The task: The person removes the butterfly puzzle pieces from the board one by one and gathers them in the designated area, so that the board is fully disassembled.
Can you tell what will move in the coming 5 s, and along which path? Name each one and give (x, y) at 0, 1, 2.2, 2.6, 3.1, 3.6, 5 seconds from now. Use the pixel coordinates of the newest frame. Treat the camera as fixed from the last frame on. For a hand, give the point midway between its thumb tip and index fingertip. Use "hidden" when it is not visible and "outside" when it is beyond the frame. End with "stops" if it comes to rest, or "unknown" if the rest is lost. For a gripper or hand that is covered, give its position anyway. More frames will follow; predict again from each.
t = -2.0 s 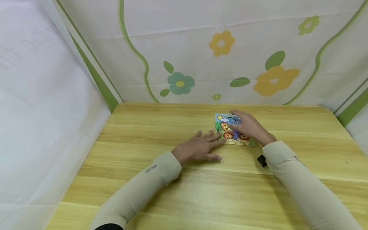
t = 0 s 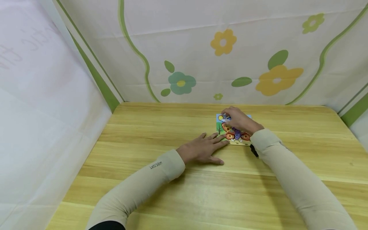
sun puzzle piece: (224, 119) (224, 119) (225, 119) (225, 119) (225, 119) (226, 119) (238, 118)
right hand: (223, 119) (223, 120) (222, 120) (223, 120) (223, 119) (225, 119) (238, 117)

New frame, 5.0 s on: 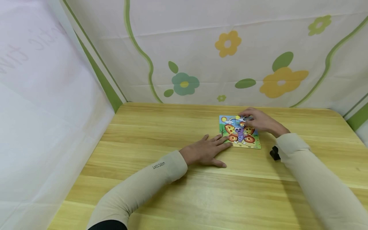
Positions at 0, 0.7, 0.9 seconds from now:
sun puzzle piece: (241, 119) (259, 119) (262, 120)
right hand: (241, 119) (261, 118) (265, 118)

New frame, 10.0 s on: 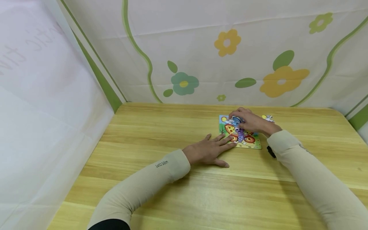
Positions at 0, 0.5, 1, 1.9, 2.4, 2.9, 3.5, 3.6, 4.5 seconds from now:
rainbow puzzle piece: (236, 120) (237, 120) (237, 120) (236, 121) (236, 121) (238, 120) (255, 118) (258, 118) (277, 118)
right hand: (234, 122) (236, 121) (235, 122) (236, 123) (236, 122) (239, 122) (255, 119) (259, 119) (278, 118)

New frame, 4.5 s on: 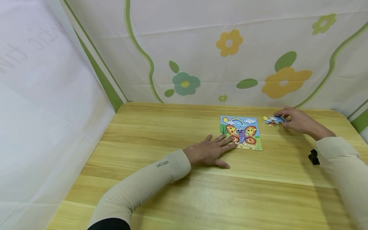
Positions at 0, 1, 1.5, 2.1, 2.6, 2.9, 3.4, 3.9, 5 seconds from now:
rainbow puzzle piece: (278, 119) (287, 121) stops
right hand: (280, 120) (289, 122) (289, 122) (291, 121) (292, 121) (292, 121) (292, 121) (287, 118) (250, 123)

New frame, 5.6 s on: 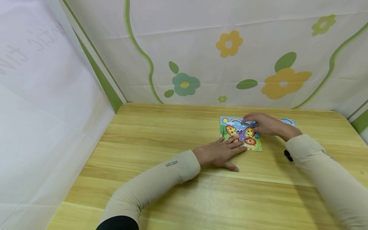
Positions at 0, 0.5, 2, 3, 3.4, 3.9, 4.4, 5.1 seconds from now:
cloud puzzle piece: (250, 123) (251, 124) (250, 123) (252, 123) (255, 121) (266, 121) (279, 120) (299, 121)
right hand: (248, 127) (248, 129) (248, 129) (249, 127) (254, 123) (264, 120) (280, 119) (302, 120)

